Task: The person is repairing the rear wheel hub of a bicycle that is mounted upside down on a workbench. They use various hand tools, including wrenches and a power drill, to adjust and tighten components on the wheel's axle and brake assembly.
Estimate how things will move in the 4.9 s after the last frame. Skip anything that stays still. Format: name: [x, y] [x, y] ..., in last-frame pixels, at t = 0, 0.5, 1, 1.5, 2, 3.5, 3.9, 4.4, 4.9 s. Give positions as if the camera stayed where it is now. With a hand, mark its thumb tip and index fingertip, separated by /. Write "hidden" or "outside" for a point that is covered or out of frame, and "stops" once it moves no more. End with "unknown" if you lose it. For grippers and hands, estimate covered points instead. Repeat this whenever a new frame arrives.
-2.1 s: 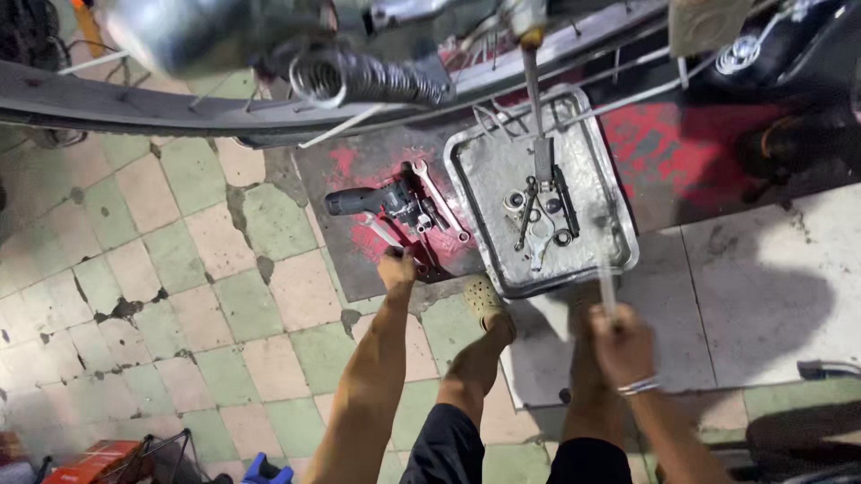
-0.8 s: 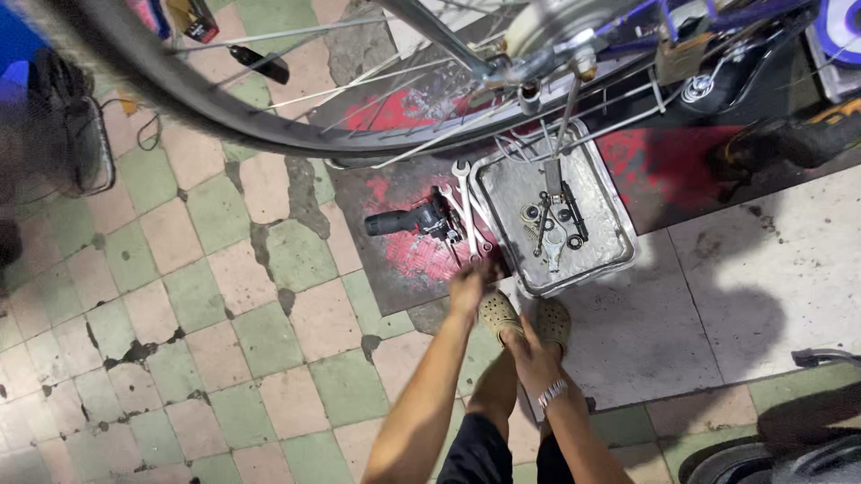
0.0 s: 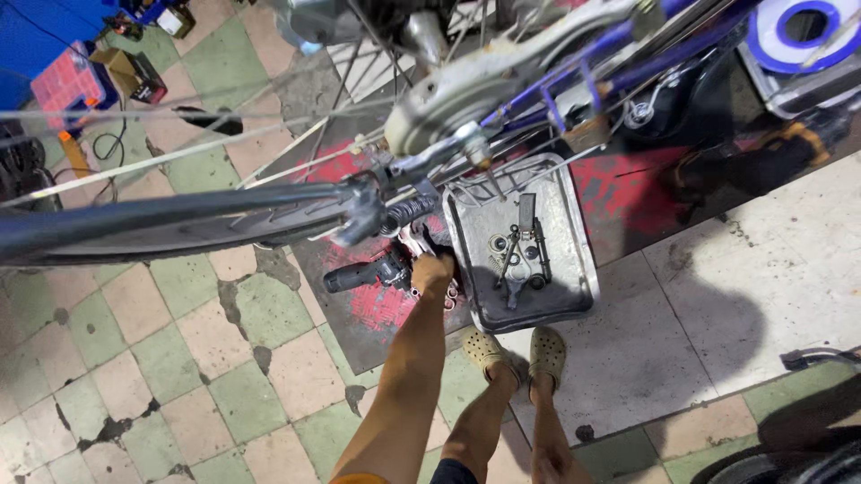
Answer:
slim steel wrench: hidden hidden hidden [526, 262] [540, 172] [501, 151] [504, 155] [513, 160] [527, 195]
left hand: [451, 242]/[427, 254] [453, 256]/[452, 265] [462, 235]/[454, 243] [520, 254]/[504, 266] [533, 154]/[523, 168] [483, 135]/[511, 139] [505, 142]/[522, 153] [538, 149]/[523, 151] [519, 220]/[513, 203]
right hand: [528, 421]/[536, 422] [521, 356]/[526, 342] [571, 393]/[573, 381] [555, 277]/[551, 272] [555, 167]/[548, 152] outside outside [660, 5]/outside outside

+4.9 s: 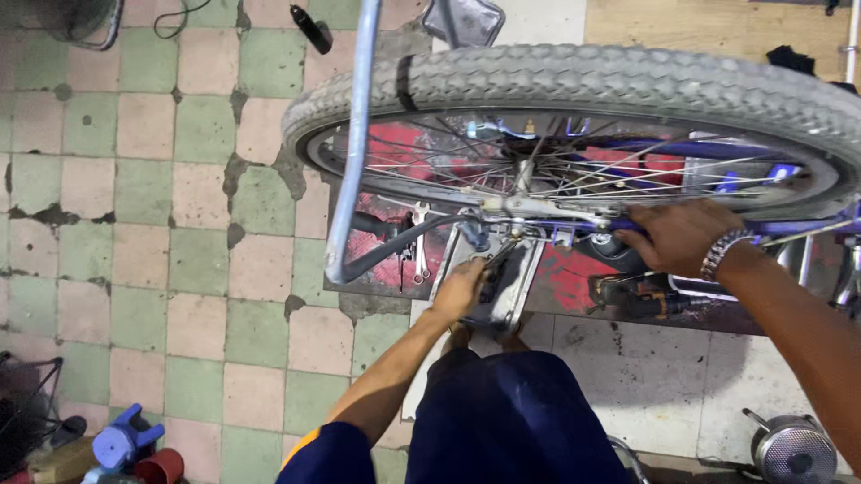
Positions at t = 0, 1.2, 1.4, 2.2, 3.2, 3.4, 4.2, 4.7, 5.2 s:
slim steel wrench: [498, 258] [455, 234] [460, 239] hidden hidden hidden [445, 245] [428, 247] [443, 247]
left hand: [485, 270]/[487, 257] [449, 244]/[445, 236] [456, 250]/[450, 244] [453, 266]/[440, 271] [454, 263]/[438, 267] [457, 273]/[447, 271] [442, 256]/[421, 250] [425, 255]/[418, 251] [442, 260]/[425, 260]
right hand: [622, 236]/[635, 217] [611, 242]/[623, 223] [609, 245]/[624, 233] [604, 282]/[621, 290] [608, 251]/[627, 249] [611, 269]/[622, 266] [492, 358]/[503, 354] [488, 335]/[488, 343] [488, 315]/[511, 321]

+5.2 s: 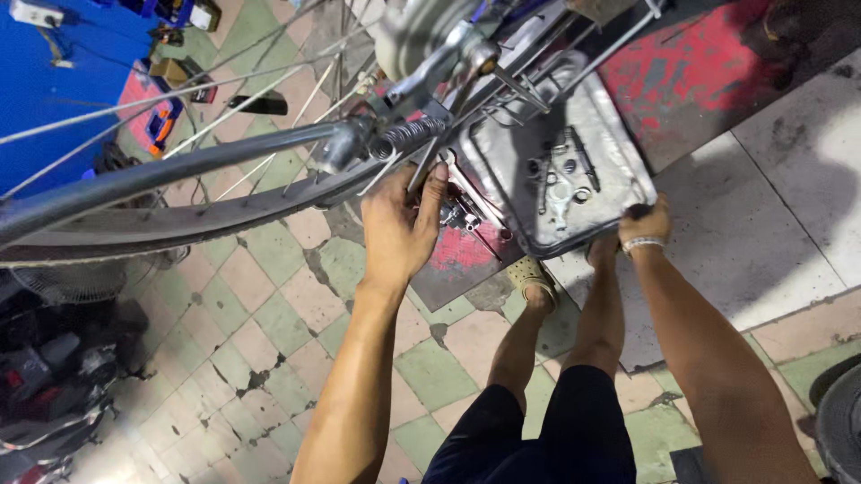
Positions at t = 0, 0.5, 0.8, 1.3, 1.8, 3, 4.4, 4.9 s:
slim steel wrench: [433, 151] [431, 160] [437, 162] [432, 155] hidden hidden [467, 158] [459, 164]
metal tray holding small parts: [557, 161] [500, 180] [501, 192] stops
left hand: [442, 168]/[430, 188] [444, 181]/[427, 200] [414, 193]/[417, 165] [421, 155]/[430, 115] [429, 233]/[438, 235] [452, 174]/[465, 184] [451, 174]/[459, 177] [458, 177]/[459, 185]
right hand: [616, 188]/[656, 170] [539, 189]/[596, 153] [432, 180]/[445, 148] [461, 137]/[449, 151] [480, 141]/[495, 133] [471, 153]/[489, 158] [500, 176]/[513, 187] [487, 187]/[515, 182]

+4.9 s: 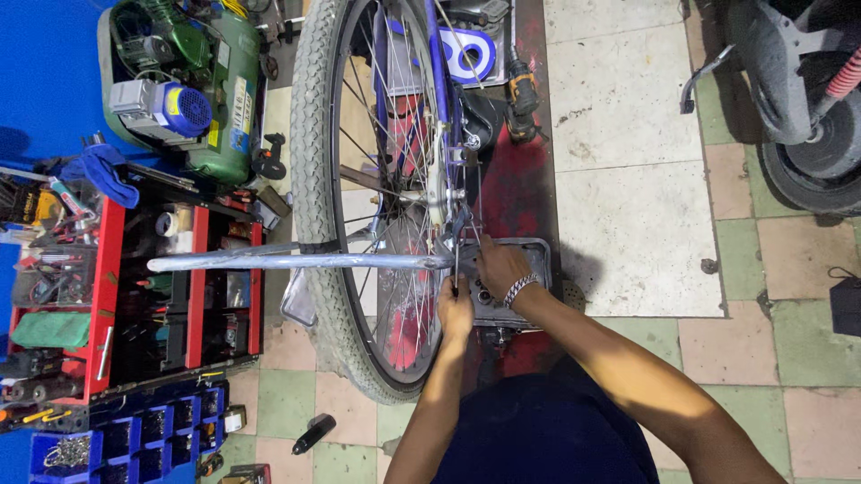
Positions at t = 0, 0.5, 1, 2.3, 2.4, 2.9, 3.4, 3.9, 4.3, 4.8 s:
slim steel wrench: [456, 265] [456, 269] [446, 271] [439, 215] hidden hidden hidden hidden [438, 201] [430, 194]
left hand: [462, 268]/[466, 277] [464, 269]/[461, 276] [454, 274]/[457, 283] [426, 199]/[431, 210] [429, 198]/[430, 207] [425, 217]/[417, 233] [422, 216]/[419, 230] [419, 212]/[417, 227] [414, 215]/[420, 225] [416, 208]/[419, 218]
right hand: [476, 252]/[484, 242] [462, 271]/[459, 254] [466, 205]/[466, 197] [450, 225]/[449, 227] [445, 235]/[443, 235] [443, 272]/[433, 284] [446, 258]/[435, 282] [428, 247]/[434, 260] [445, 195]/[444, 197] [438, 177]/[432, 181]

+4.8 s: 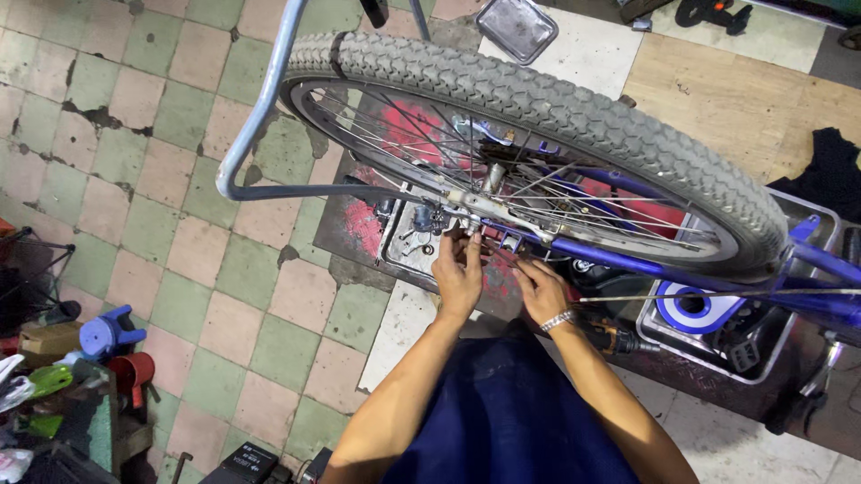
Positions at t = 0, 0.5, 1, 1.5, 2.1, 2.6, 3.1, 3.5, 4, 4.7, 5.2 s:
slim steel wrench: [500, 250] [483, 241] [497, 240] [510, 240] [501, 239] [406, 214] [486, 240] [511, 256] [411, 218] [514, 259] [436, 229]
left hand: [478, 236]/[470, 234] [484, 234]/[476, 243] [488, 224]/[485, 222] [544, 266]/[536, 251] [541, 258]/[517, 236] [359, 203]/[360, 200] [495, 252]/[498, 252] [561, 292]/[526, 281] [342, 210]/[346, 208] [572, 316]/[544, 290] [417, 232]/[398, 222]
right hand: [512, 266]/[514, 257] [484, 294]/[489, 275] [567, 236]/[592, 233] [557, 226]/[584, 230] [550, 228]/[577, 229] stops

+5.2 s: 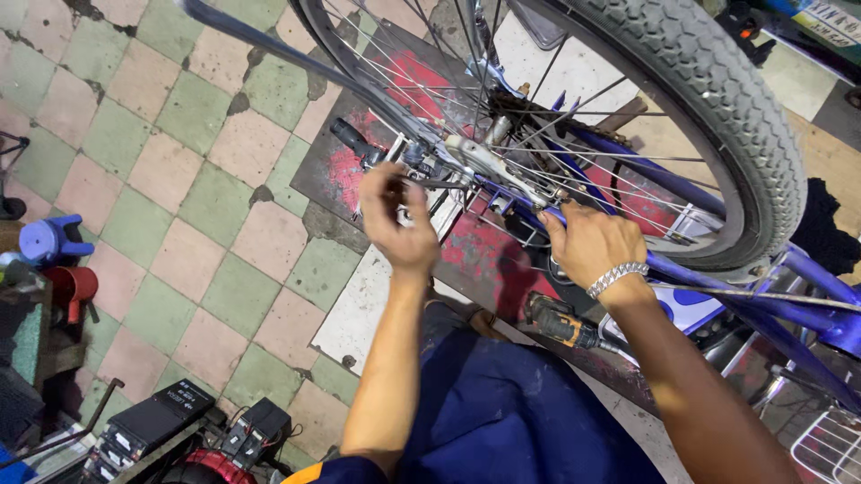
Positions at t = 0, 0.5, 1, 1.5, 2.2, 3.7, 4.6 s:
slim steel wrench: [433, 184] [456, 211] [492, 231] [433, 237] [442, 193] [501, 221] [419, 174]
left hand: [413, 183]/[395, 168] [441, 207]/[450, 214] [498, 236]/[509, 240] [467, 249]/[467, 244] [436, 195]/[432, 184] [528, 237]/[520, 230] [368, 150]/[366, 145]

